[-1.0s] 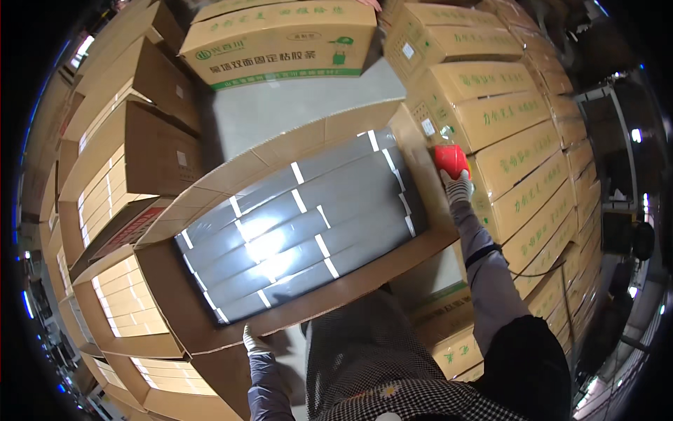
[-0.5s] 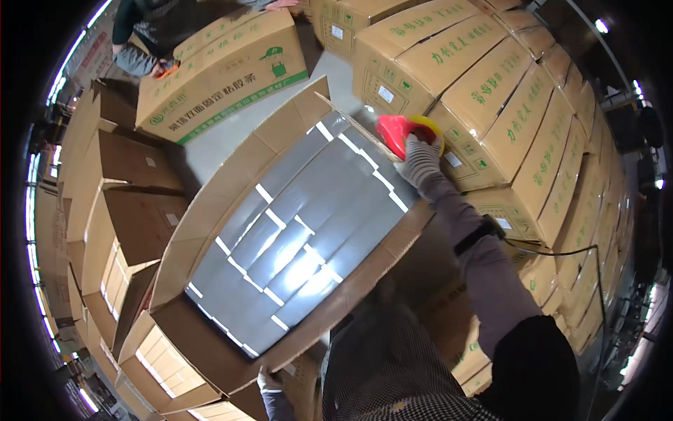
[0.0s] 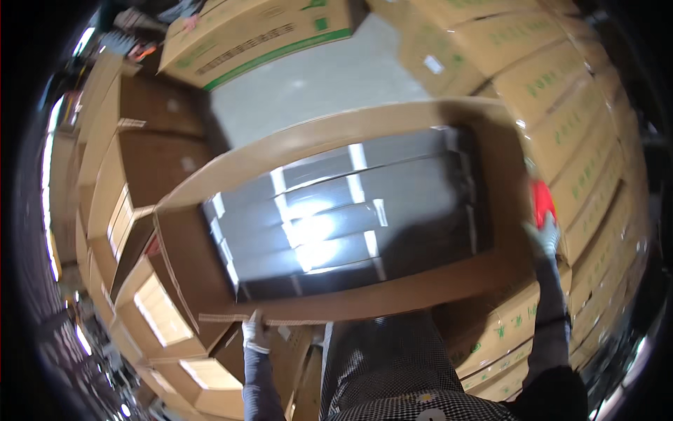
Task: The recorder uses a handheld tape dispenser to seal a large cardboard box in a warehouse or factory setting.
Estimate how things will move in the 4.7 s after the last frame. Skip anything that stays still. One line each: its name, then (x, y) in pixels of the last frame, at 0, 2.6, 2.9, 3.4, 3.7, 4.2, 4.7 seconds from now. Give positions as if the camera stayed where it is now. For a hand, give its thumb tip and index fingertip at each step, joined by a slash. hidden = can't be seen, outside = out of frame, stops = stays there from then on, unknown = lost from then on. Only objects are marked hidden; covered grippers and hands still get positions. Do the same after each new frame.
large cardboard box with green print: (342, 216) (374, 169) (374, 163) (390, 159) (390, 159) (375, 171) (372, 169)
red tape dispenser with yellow roll: (542, 203) (438, 178) (387, 167) (392, 183) (389, 182) (327, 268) (313, 250)
left hand: (263, 309)/(260, 316) (360, 161)/(375, 137) (366, 145)/(376, 130) (457, 112)/(449, 113) (430, 94)/(444, 88) (357, 170)/(370, 144) (296, 195)/(319, 231)
right hand: (526, 226)/(542, 214) (427, 199)/(441, 187) (379, 176)/(389, 174) (382, 183)/(394, 188) (387, 179)/(388, 184) (323, 264)/(329, 271) (306, 264)/(317, 252)

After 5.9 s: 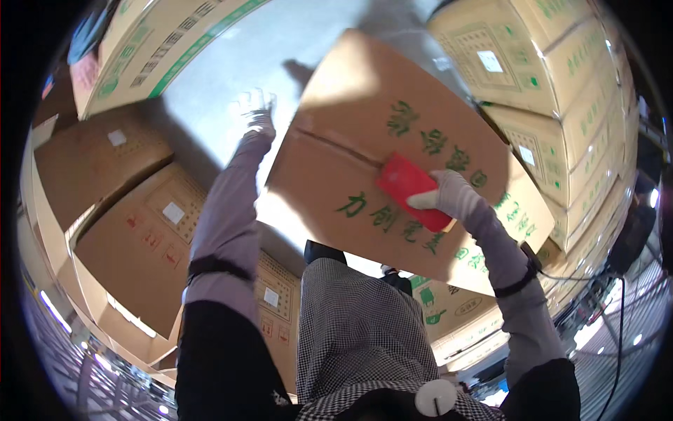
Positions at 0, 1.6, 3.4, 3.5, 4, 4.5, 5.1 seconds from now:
large cardboard box with green print: (405, 174) (405, 174) (361, 160) (357, 151) (360, 183) (355, 164) (355, 164)
red tape dispenser with yellow roll: (413, 192) (460, 267) (471, 256) (473, 252) (478, 268) (460, 220) (388, 248)
left hand: (229, 124)/(216, 105) (492, 270)/(494, 267) (336, 260)/(325, 245) (281, 209)/(265, 208) (339, 181)/(320, 167) (500, 222)/(502, 215) (406, 249)/(412, 242)
right hand: (380, 206)/(388, 188) (493, 306)/(495, 282) (473, 253)/(473, 258) (483, 259)/(482, 264) (485, 275)/(479, 269) (490, 275)/(495, 243) (432, 317)/(432, 276)

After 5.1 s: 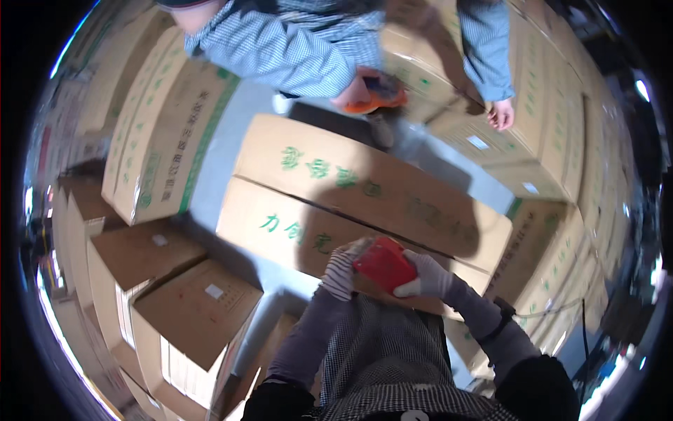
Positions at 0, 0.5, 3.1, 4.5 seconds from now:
red tape dispenser with yellow roll: (385, 265) (459, 319) outside hidden
left hand: (361, 244)/(369, 240) (507, 324)/(506, 324) (542, 379)/(539, 374) (593, 301)/(590, 299)
right hand: (395, 292)/(394, 261) (490, 371)/(499, 340) unknown

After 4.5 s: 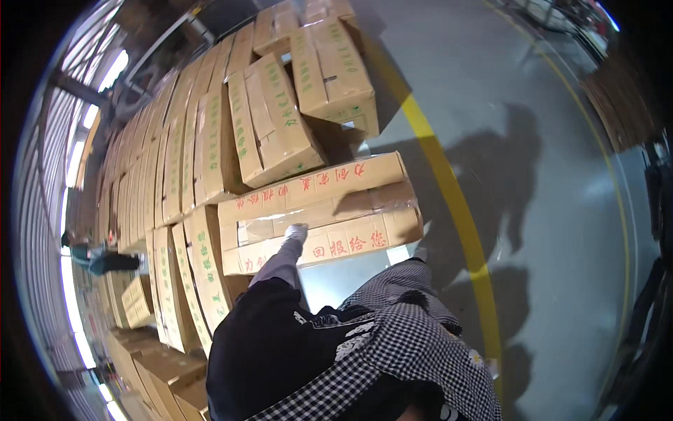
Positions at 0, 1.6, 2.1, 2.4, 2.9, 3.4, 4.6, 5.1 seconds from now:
left hand: (311, 225)/(309, 227) (371, 183)/(363, 186) (308, 133)/(305, 132) (320, 131)/(319, 133) (298, 140)/(301, 148) (328, 110)/(332, 121) (393, 120)/(391, 125) (374, 43)/(373, 53)
right hand: (505, 356)/(502, 357) (454, 83)/(452, 82) (437, 72)/(433, 71) (454, 62)/(452, 61) (499, 87)/(498, 88) (309, 85)/(299, 85) (370, 50)/(365, 50) (410, 9)/(412, 11)

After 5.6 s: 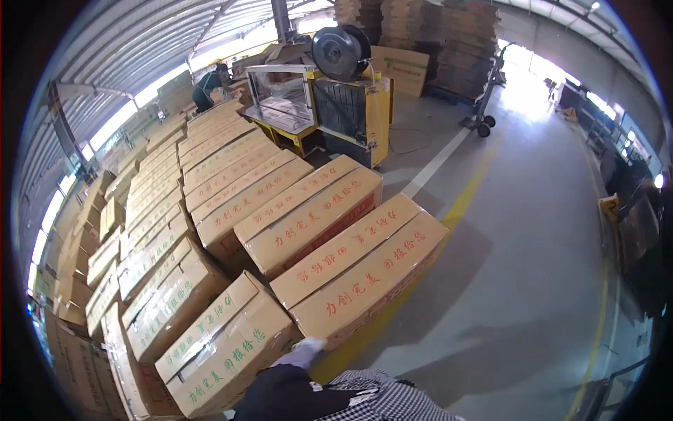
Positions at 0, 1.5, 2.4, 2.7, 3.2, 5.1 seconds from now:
yellow strapping machine: (331, 105) (331, 105) (331, 105) (320, 133) (318, 125) (335, 143)
left hand: (332, 345)/(327, 344) (418, 202)/(416, 210) (420, 138)/(418, 141) (438, 141)/(438, 145) (447, 147)/(446, 151) (493, 138)/(493, 143)
right hand: (445, 413)/(448, 411) (494, 153)/(497, 156) (379, 88)/(375, 91) (372, 92)/(369, 100) (363, 79)/(358, 83) (373, 83)/(367, 89)

